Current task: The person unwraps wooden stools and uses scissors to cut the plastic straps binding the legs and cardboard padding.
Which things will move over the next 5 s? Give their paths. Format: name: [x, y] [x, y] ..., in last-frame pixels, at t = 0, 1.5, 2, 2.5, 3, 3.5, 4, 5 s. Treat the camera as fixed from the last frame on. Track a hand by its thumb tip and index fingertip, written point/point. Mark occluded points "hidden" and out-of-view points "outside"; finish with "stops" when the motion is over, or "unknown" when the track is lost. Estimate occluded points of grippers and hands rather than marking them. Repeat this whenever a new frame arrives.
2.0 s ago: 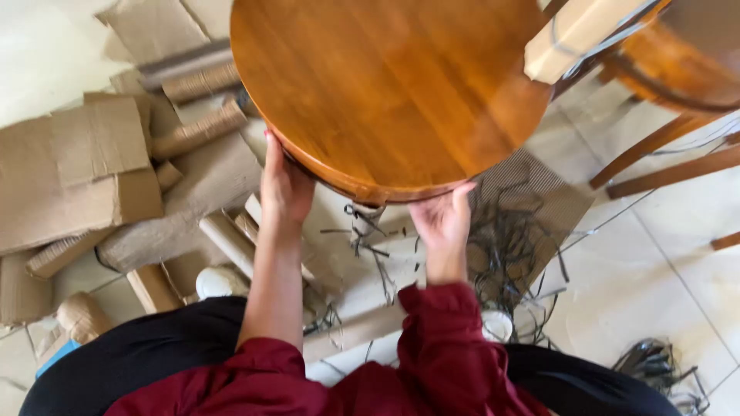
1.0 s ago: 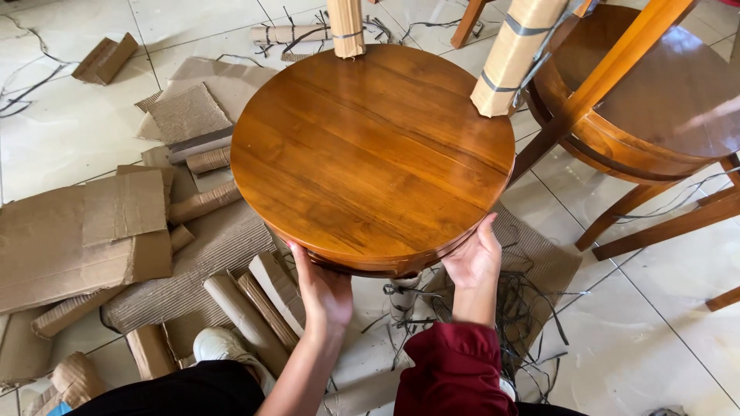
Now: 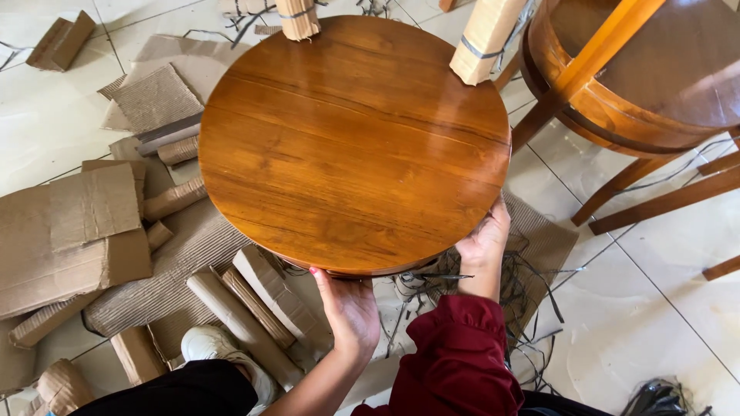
round wooden chair with wrapped back posts: [354, 141] [330, 149] [287, 148] [306, 120] [334, 102] [343, 96] [352, 99] [322, 113]
left hand: [312, 274]/[337, 241] [240, 194]/[287, 193] [219, 209]/[273, 193] [256, 218]/[297, 198] [300, 214]/[338, 196] [316, 215]/[350, 200] [348, 226]/[360, 208] [266, 180]/[288, 176]
right hand: [496, 190]/[481, 189] [356, 250]/[346, 233] [374, 230]/[360, 236] [427, 200]/[395, 192] [465, 180]/[426, 177] [470, 187]/[444, 173] [472, 184]/[449, 167] [391, 218]/[372, 216]

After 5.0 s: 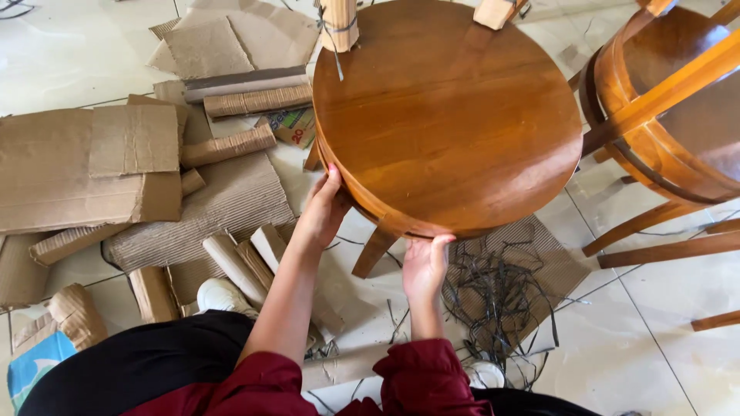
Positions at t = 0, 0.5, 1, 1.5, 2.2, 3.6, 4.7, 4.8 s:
round wooden chair with wrapped back posts: [446, 116] [439, 95] [436, 103] [427, 114] stops
pale folded cardboard sleeve: [275, 252] [275, 252] [275, 252] [297, 249] [309, 236] [395, 244] [396, 239] [395, 237]
left hand: [334, 163]/[346, 162] [342, 171]/[352, 169] [354, 178]/[358, 175] [334, 269]/[316, 259] [366, 223]/[364, 218] [390, 245]/[385, 210] [386, 242]/[380, 212] [388, 241]/[378, 221]
right hand: [455, 226]/[435, 221] [473, 217]/[453, 205] [485, 219]/[459, 203] [377, 272]/[387, 276] [358, 258]/[367, 241] [415, 222]/[442, 214] [384, 240]/[409, 217] [385, 240]/[410, 219]

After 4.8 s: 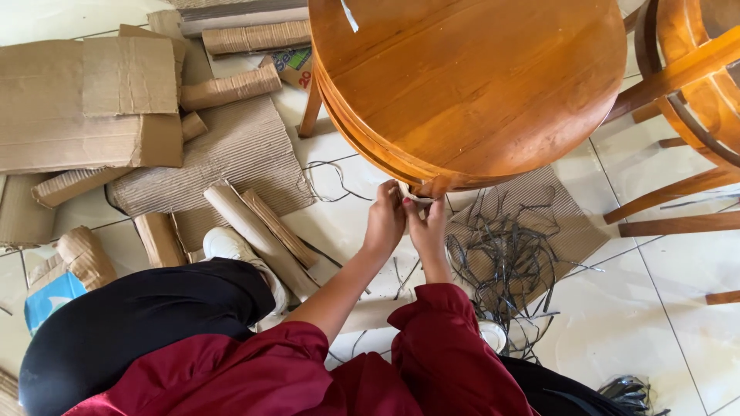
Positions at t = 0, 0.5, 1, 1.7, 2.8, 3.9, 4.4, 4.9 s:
pale folded cardboard sleeve: [415, 201] [415, 201] [415, 200] [415, 207] [412, 211] [410, 208] [414, 211] [414, 220]
left hand: [407, 205]/[397, 182] [400, 201]/[404, 186] [407, 202]/[406, 182] [410, 202]/[406, 183] [407, 200]/[391, 191] [390, 214]/[407, 176] [398, 215]/[406, 180] [422, 208]/[402, 186]
right hand: [403, 203]/[431, 180] [401, 202]/[428, 182] [402, 203]/[423, 178] [401, 208]/[415, 181] [400, 208]/[413, 178] [402, 203]/[416, 183] [425, 194]/[426, 187] [430, 270]/[433, 270]

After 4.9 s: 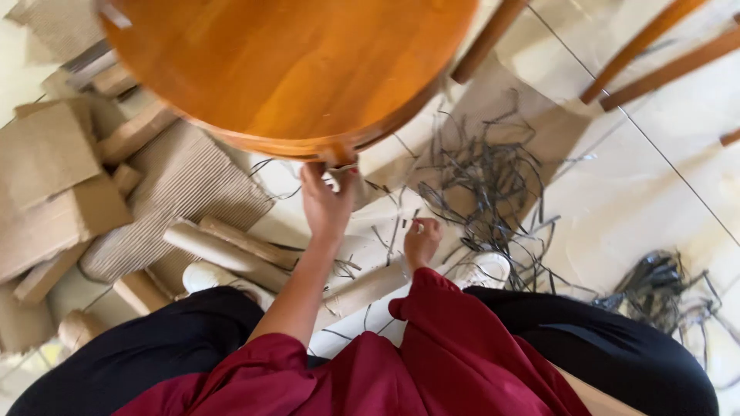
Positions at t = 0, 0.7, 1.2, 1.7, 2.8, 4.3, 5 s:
pale folded cardboard sleeve: [350, 187] [406, 168] [396, 165] [338, 178] [254, 184] [267, 232] [267, 232]
black plastic strap: hidden hidden [471, 192] [448, 152] [343, 170] [367, 189] [365, 187]
left hand: [352, 173]/[320, 160] [343, 166]/[317, 163] [339, 165]/[315, 166] [341, 169]/[312, 159] [329, 156]/[326, 180] [378, 219]/[383, 221] [356, 182]/[355, 185]
right hand: [413, 223]/[415, 221] [460, 218]/[463, 213] [469, 196]/[465, 188] [451, 133]/[453, 123] [354, 180]/[364, 163] [370, 176]/[369, 194] [371, 186]/[377, 203]

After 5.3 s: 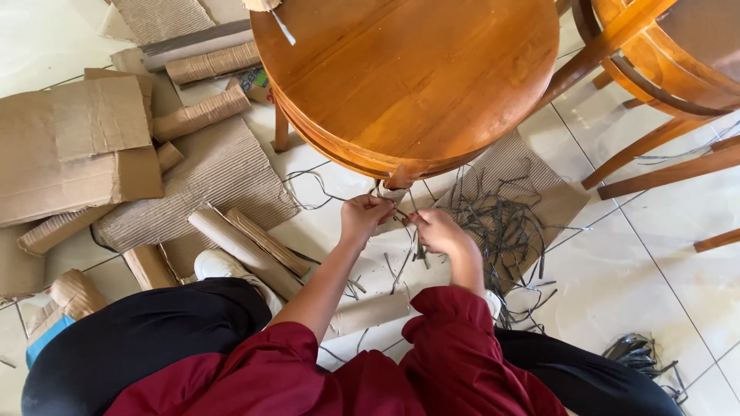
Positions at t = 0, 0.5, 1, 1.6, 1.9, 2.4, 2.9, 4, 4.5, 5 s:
left hand: [391, 206]/[388, 206] [396, 201]/[390, 203] [401, 205]/[394, 207] [398, 209]/[395, 210] [400, 208]/[394, 208] [399, 207]/[395, 208] [399, 210]/[395, 210] [409, 213]/[393, 205] [404, 206]/[405, 207] [394, 206]/[401, 210]
right hand: [413, 217]/[415, 233] [406, 226]/[397, 237] [402, 216]/[398, 215] [395, 221]/[393, 215] [393, 216]/[394, 215] [398, 209]/[401, 207] [404, 198]/[411, 194] [413, 198]/[413, 197] [406, 208]/[405, 203] [409, 207]/[405, 205]

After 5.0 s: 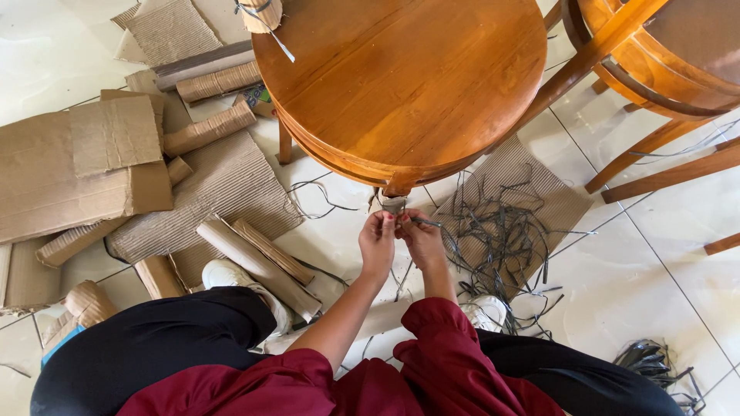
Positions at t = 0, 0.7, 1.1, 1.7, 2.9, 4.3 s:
black plastic strap: [402, 215] [388, 203] [364, 191] [379, 196] [384, 203] [364, 205]
left hand: [388, 214]/[395, 218] [343, 204]/[343, 207] [333, 187]/[335, 184] [345, 172]/[350, 164] [377, 207]/[373, 204] [370, 209]/[371, 218]
right hand: [404, 214]/[401, 213] [423, 200]/[420, 191] [404, 209]/[393, 200] [404, 215]/[389, 209] [407, 212]/[393, 211] [385, 216]/[379, 213]

